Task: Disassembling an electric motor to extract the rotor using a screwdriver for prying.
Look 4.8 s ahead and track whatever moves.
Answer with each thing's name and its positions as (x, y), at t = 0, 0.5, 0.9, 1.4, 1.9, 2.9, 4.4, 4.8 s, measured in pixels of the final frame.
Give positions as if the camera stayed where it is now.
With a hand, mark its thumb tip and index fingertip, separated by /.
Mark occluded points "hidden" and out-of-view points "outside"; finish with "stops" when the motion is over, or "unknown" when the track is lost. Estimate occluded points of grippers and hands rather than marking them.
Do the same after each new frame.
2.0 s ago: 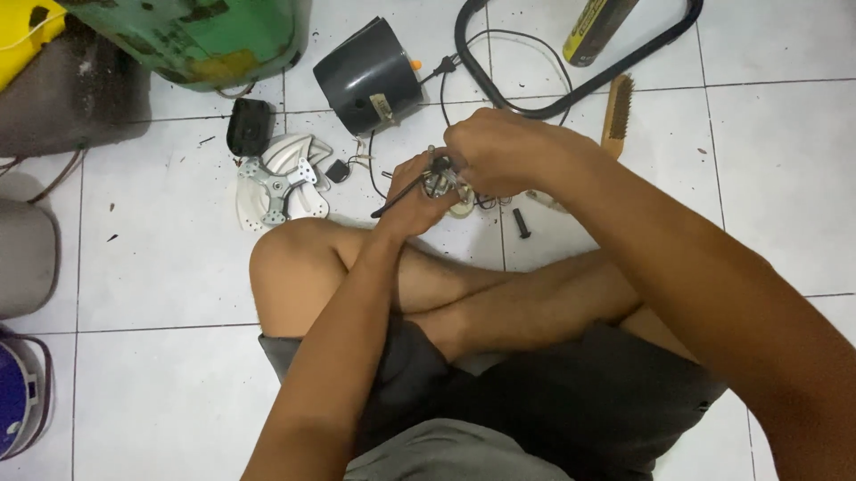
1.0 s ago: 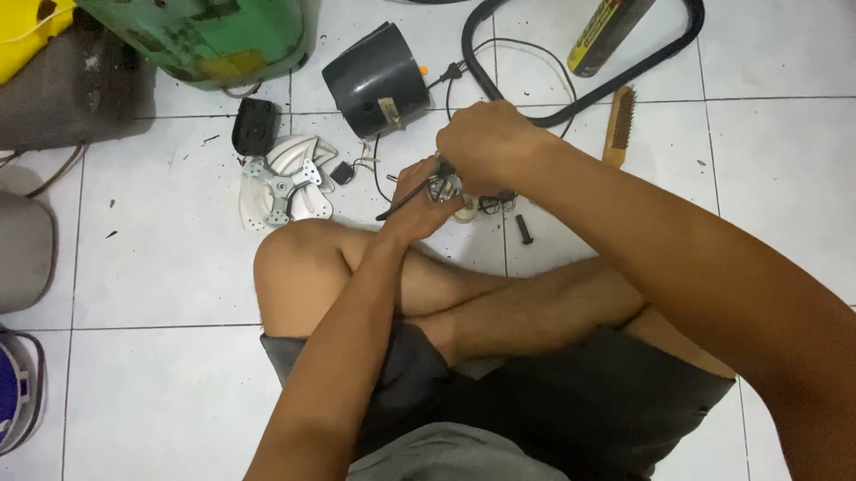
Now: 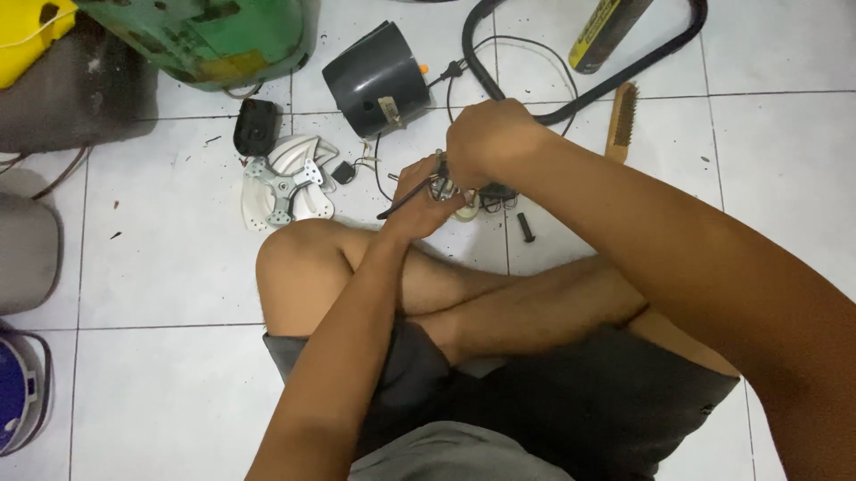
right hand: (475, 169)/(492, 166) (475, 176)/(484, 169) (481, 169)/(487, 161) (472, 181)/(485, 165) (485, 168)/(499, 164) (470, 180)/(473, 168) (474, 182)/(482, 167) (477, 189)/(491, 171)

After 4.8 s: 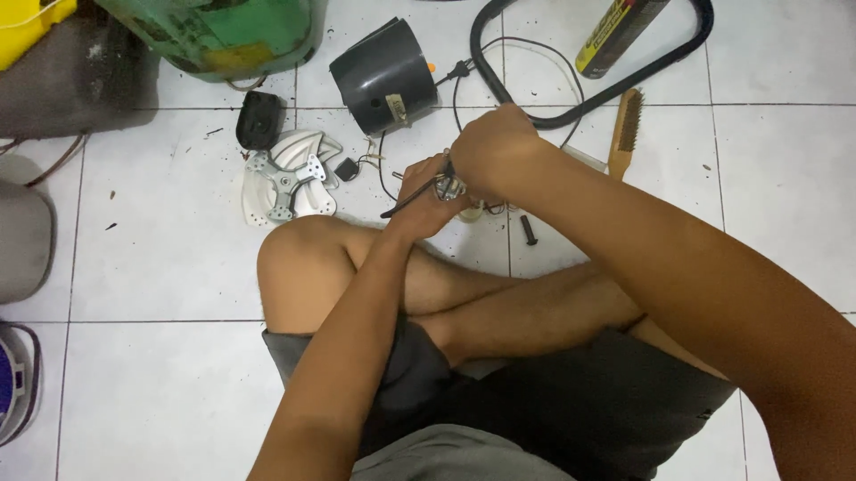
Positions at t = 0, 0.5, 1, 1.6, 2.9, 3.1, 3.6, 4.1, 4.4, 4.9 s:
green-handled screwdriver: hidden (525, 149) (538, 144) (558, 165) (695, 188) (691, 191) (644, 198) (591, 204) (557, 209) (566, 201)
left hand: (478, 197)/(463, 171) (472, 194)/(462, 165) (471, 195)/(462, 173) (476, 198)/(465, 156) (476, 200)/(470, 158) (471, 198)/(469, 157) (473, 198)/(468, 153) (467, 185)/(465, 152) (458, 187)/(460, 144) (455, 195)/(465, 155)
right hand: (485, 188)/(500, 170) (483, 183)/(486, 185) (496, 193)/(497, 192) (483, 193)/(497, 196) (605, 180)/(602, 174) (607, 179)/(605, 177) (612, 175)/(607, 179) (480, 205)/(479, 190) (470, 196)/(473, 189) (474, 187)/(478, 190)

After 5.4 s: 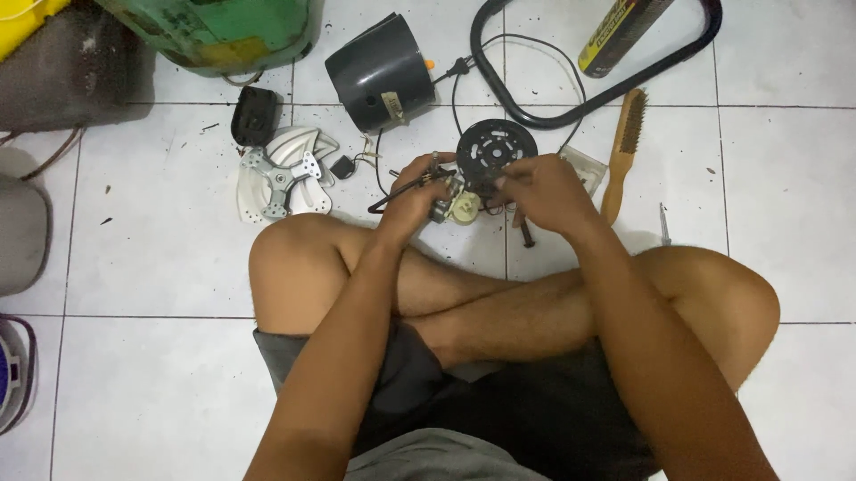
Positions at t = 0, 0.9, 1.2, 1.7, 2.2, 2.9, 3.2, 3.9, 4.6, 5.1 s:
metal electric fan motor with cord: (451, 194) (442, 190) (442, 189) (440, 189) (438, 194) (442, 183) (448, 169) (458, 159) (484, 138) (455, 158)
green-handled screwdriver: hidden hidden hidden (525, 256) (509, 257) (499, 248) (494, 242) (486, 239) (494, 229) (489, 238)
left hand: (450, 195)/(456, 156) (455, 177)/(448, 167) (452, 170)/(443, 164) (415, 137)/(430, 160) (407, 134)/(427, 150) (425, 143)/(418, 128) (438, 158)/(423, 122) (426, 207)/(428, 145) (297, 176)/(379, 213) (427, 162)/(445, 147)
right hand: (501, 189)/(501, 181) (441, 143)/(451, 146) (452, 141)/(457, 152) (478, 168)/(484, 196) (453, 198)/(458, 208) (458, 198)/(466, 196) (462, 191)/(468, 186) (479, 189)/(473, 169) (498, 169)/(495, 158) (482, 200)/(472, 167)

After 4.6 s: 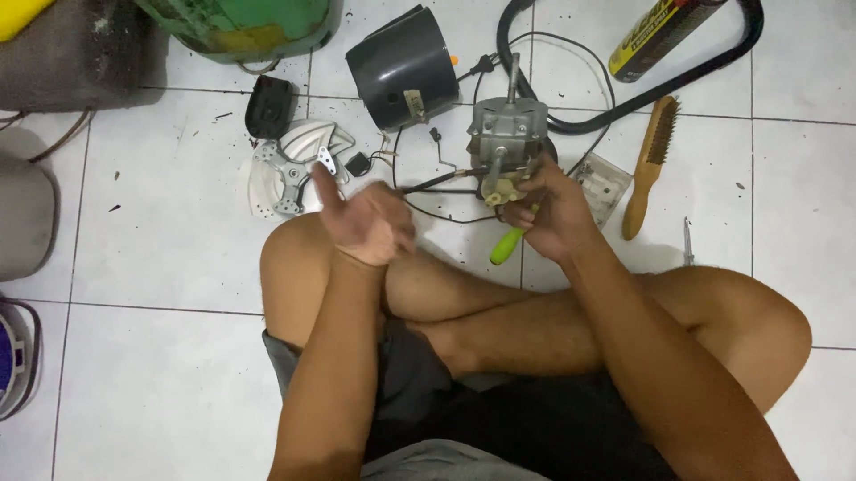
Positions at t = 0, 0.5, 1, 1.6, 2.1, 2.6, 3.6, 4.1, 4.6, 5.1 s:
metal electric fan motor with cord: (507, 142) (473, 159) (455, 167) (425, 152) (432, 153) (429, 149) (437, 157) (442, 160) (441, 162) (434, 164)
green-handled screwdriver: (512, 238) (505, 244) (511, 248) (529, 262) (508, 248) hidden hidden (515, 239) (522, 243) (519, 219)
left hand: (307, 172)/(391, 215) (443, 162)/(462, 145) (454, 189)/(454, 163) (396, 128)/(418, 127) (424, 128)/(414, 127) (380, 119)/(439, 134) (387, 127)/(451, 141) (405, 135)/(449, 139) (388, 124)/(449, 135) (398, 126)/(425, 131)
right hand: (520, 175)/(517, 163) (499, 204)/(491, 169) (483, 208)/(475, 157) (492, 212)/(488, 240) (456, 198)/(469, 212) (492, 165)/(498, 170) (491, 181)/(486, 179) (479, 184)/(478, 171) (472, 194)/(464, 179) (513, 195)/(495, 179)

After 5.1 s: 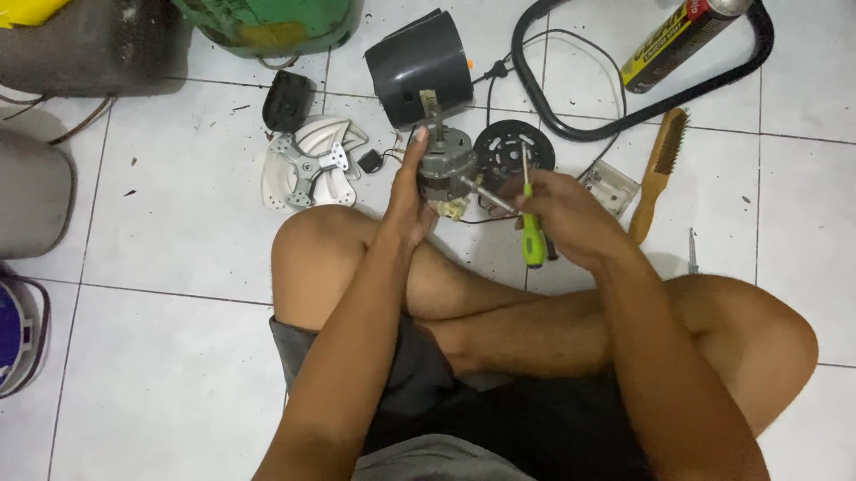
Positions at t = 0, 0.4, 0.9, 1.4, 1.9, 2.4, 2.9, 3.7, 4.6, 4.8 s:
green-handled screwdriver: (530, 223) (529, 180) (509, 192) (494, 196) (495, 195) (496, 195) (512, 199) (502, 196) stops
left hand: (416, 129)/(440, 135) (432, 132)/(447, 146) (437, 136)/(443, 146) (427, 136)/(436, 146) (424, 135)/(435, 147) (426, 136)/(436, 146) (428, 135)/(437, 147) (431, 137)/(437, 150) stops
right hand: (525, 199)/(508, 184) (524, 197)/(518, 160) (524, 203)/(514, 187) (513, 205)/(496, 186) (510, 205)/(497, 186) (510, 200)/(499, 187) (499, 196)/(512, 190) (505, 190)/(526, 201) (518, 178)/(525, 216) (513, 190)/(522, 225)

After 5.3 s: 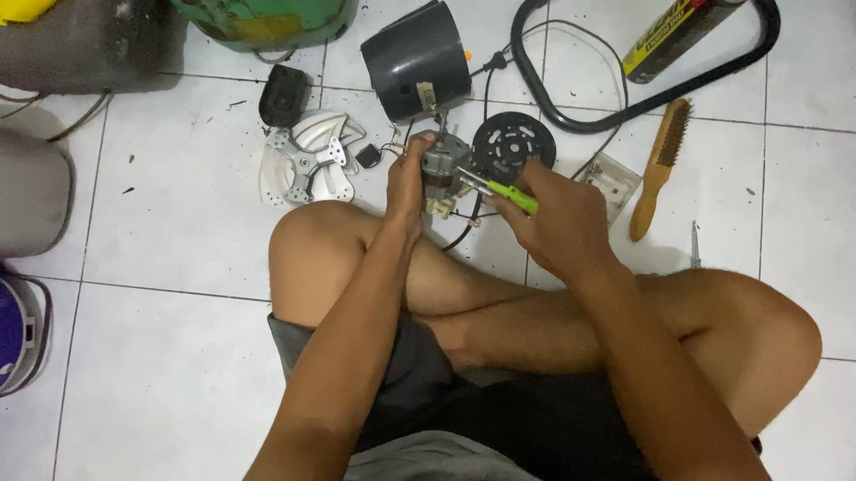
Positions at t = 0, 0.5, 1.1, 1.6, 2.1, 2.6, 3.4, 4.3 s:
left hand: (435, 132)/(437, 146) (441, 134)/(437, 151) (440, 134)/(440, 149) (440, 130)/(441, 144) (416, 126)/(424, 134) (422, 130)/(430, 142) (422, 132)/(432, 143) (431, 133)/(435, 143)
right hand: (495, 195)/(525, 195) (501, 192)/(511, 221) (497, 196)/(523, 188) (500, 199)/(530, 200) (532, 156)/(519, 176) (511, 174)/(531, 191) (509, 182)/(528, 207) (506, 202)/(496, 191)

